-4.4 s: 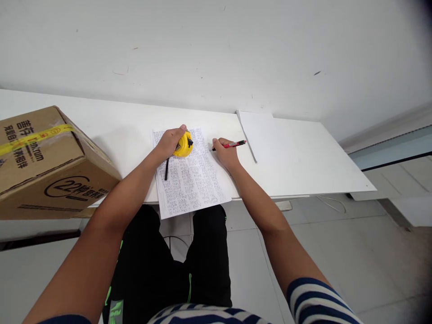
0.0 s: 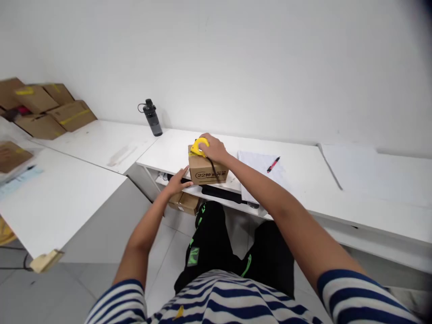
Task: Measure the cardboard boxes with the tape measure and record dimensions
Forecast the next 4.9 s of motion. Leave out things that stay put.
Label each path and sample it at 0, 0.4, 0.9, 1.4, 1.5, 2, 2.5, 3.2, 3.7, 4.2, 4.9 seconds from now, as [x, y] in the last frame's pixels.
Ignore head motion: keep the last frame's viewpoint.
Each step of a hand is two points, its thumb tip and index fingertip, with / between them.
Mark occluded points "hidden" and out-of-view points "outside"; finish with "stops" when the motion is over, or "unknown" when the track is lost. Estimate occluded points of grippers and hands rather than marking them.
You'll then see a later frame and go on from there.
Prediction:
yellow tape measure: [199, 147] [194, 148] [192, 147] [205, 146] [206, 146] [212, 146] [239, 153] [253, 161] [267, 168] [248, 159] [250, 166]
small cardboard box with yellow tape: [208, 166] [211, 164] [212, 162] [219, 166] [220, 166] [224, 168] [225, 163] [229, 158] stops
left hand: [191, 182]/[184, 163] [202, 161]/[189, 148] [197, 159]/[189, 153] [199, 158]/[199, 154] [200, 158]/[200, 154] [203, 157]/[205, 154] [204, 155]/[207, 155] [241, 147]/[228, 154] [212, 141]/[206, 147] [211, 142]/[209, 149] [212, 141]/[208, 149]
right hand: [201, 144]/[198, 140] [195, 147]/[187, 143] [190, 152]/[186, 146] [204, 149]/[199, 144] [204, 149]/[200, 144] [210, 149]/[206, 143] [235, 156]/[232, 146] [248, 167]/[252, 143] [265, 167]/[264, 159] [248, 162]/[244, 153] [249, 168]/[254, 158]

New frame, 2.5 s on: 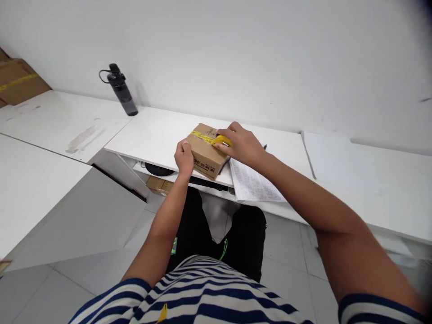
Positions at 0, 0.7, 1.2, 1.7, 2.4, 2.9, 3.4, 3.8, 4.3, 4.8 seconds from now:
yellow tape measure: [222, 141] [236, 153] [251, 158] [232, 148] [234, 156] [231, 161] [230, 165] [230, 165] [252, 154] [260, 172]
left hand: [184, 142]/[188, 142] [224, 135]/[209, 143] [193, 125]/[186, 132] [192, 127]/[190, 135] [193, 125]/[189, 135] [189, 126]/[186, 133] [190, 126]/[187, 133] [189, 125]/[186, 132] [192, 108]/[190, 120] [259, 160]/[248, 159]
right hand: [217, 144]/[215, 133] [230, 159]/[237, 131] [249, 158]/[249, 148] [231, 152]/[227, 141] [232, 158]/[239, 147] [227, 163]/[233, 156] [224, 167]/[229, 161] [224, 167]/[229, 161] [248, 160]/[252, 148] [249, 172]/[265, 154]

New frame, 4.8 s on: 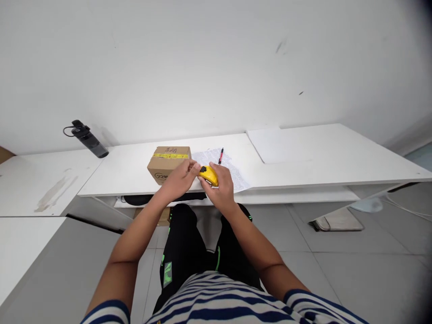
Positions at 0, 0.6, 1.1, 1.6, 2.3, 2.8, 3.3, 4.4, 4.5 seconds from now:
yellow tape measure: [209, 175] [215, 160] [196, 160] [193, 160] stops
handwritten sheet of paper: [226, 171] [220, 174] [203, 173] [198, 175] stops
left hand: [203, 166]/[198, 167] [219, 159]/[211, 152] [196, 153]/[193, 154] [192, 152]/[192, 155] stops
right hand: [202, 177]/[206, 161] [231, 151]/[225, 144] [221, 154]/[220, 154] [216, 158]/[218, 161] [215, 158]/[217, 162] [216, 158]/[218, 161] [215, 158]/[218, 161] [216, 157]/[218, 161] [217, 157]/[216, 158]

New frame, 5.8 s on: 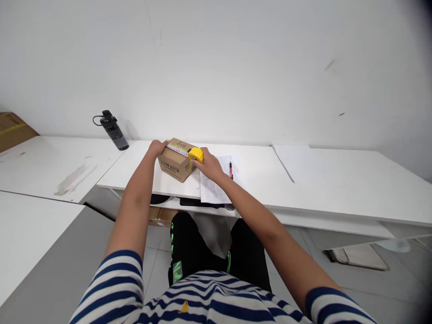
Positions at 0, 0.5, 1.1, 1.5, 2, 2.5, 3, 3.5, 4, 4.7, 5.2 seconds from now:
yellow tape measure: [196, 155] [202, 127] [193, 134] [210, 139] [228, 228] [252, 210] [206, 136] [204, 151] [218, 142] [225, 198] [228, 173]
small cardboard box with yellow tape: [177, 159] [177, 159] [177, 159] [177, 159] [179, 152] [177, 152] [185, 155] stops
left hand: [169, 140]/[164, 146] [155, 145]/[151, 159] [174, 152]/[172, 163] [173, 142]/[167, 158] [196, 169]/[187, 155] [169, 145]/[166, 143] [172, 144]/[172, 155] [194, 153]/[189, 160] [171, 144]/[166, 150] [217, 185]/[218, 187] [240, 169]/[233, 163]
right hand: [193, 158]/[196, 150] [201, 132]/[204, 121] [193, 137]/[192, 129] [208, 147]/[210, 130] [232, 221]/[225, 222] [257, 206]/[246, 205] [201, 145]/[207, 133] [202, 164]/[199, 146] [216, 147]/[216, 138] [222, 203]/[223, 188] [243, 164]/[235, 156]

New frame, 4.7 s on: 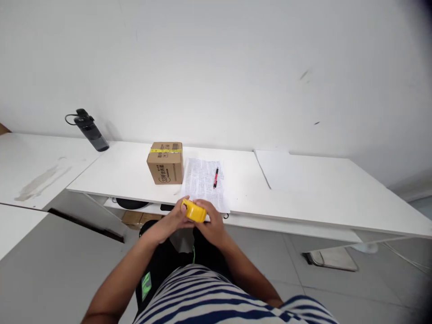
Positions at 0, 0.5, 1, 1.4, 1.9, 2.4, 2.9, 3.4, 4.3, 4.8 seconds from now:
yellow tape measure: [194, 212] [205, 182] stops
red and black pen: [216, 177] [216, 177] [241, 168] [236, 166] [233, 169] [233, 170] [236, 171] [237, 172] [224, 178] [212, 172]
left hand: [184, 199]/[190, 199] [215, 178]/[211, 172] [204, 171]/[203, 170] [206, 172]/[204, 171] [206, 173]/[204, 171] [205, 173]/[204, 172] [205, 172]/[204, 171] [203, 172]/[204, 172] [204, 172]/[202, 171] [205, 177]/[201, 171]
right hand: [193, 216]/[194, 201] [223, 172]/[215, 164] [231, 163]/[229, 168] [228, 167]/[230, 176] [225, 170]/[226, 178] [225, 170]/[226, 177] [227, 171]/[228, 177] [227, 170]/[229, 177] [227, 172]/[225, 169] [202, 189]/[205, 175]

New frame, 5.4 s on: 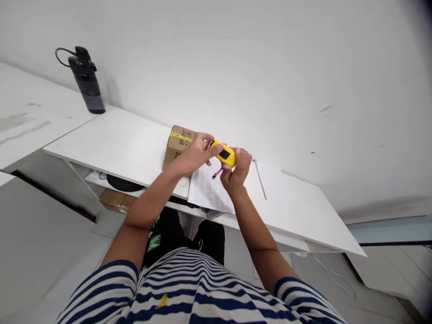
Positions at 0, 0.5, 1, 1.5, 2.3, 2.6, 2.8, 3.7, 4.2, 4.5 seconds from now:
yellow tape measure: [224, 154] [219, 150] [217, 148] [191, 166] [209, 149] [212, 175] [204, 190] [182, 161] [201, 139] [189, 139]
small cardboard box with yellow tape: [178, 147] [178, 147] [178, 147] [178, 147] [178, 147] [183, 149] [174, 142] [161, 148] stops
left hand: [217, 138]/[210, 134] [218, 149]/[200, 150] [175, 134]/[166, 139] [186, 108]/[181, 115] [205, 134]/[190, 139] [204, 145]/[193, 151] [174, 133]/[170, 133] [177, 157]/[163, 163] [126, 132]/[120, 141] [141, 139]/[132, 148]
right hand: [224, 167]/[233, 145] [227, 156]/[222, 141] [221, 142]/[214, 139] [198, 164]/[196, 157] [209, 162]/[209, 146] [212, 185]/[217, 169] [208, 192]/[208, 183] [186, 171]/[197, 143] [201, 142]/[199, 135] [194, 142]/[185, 135]

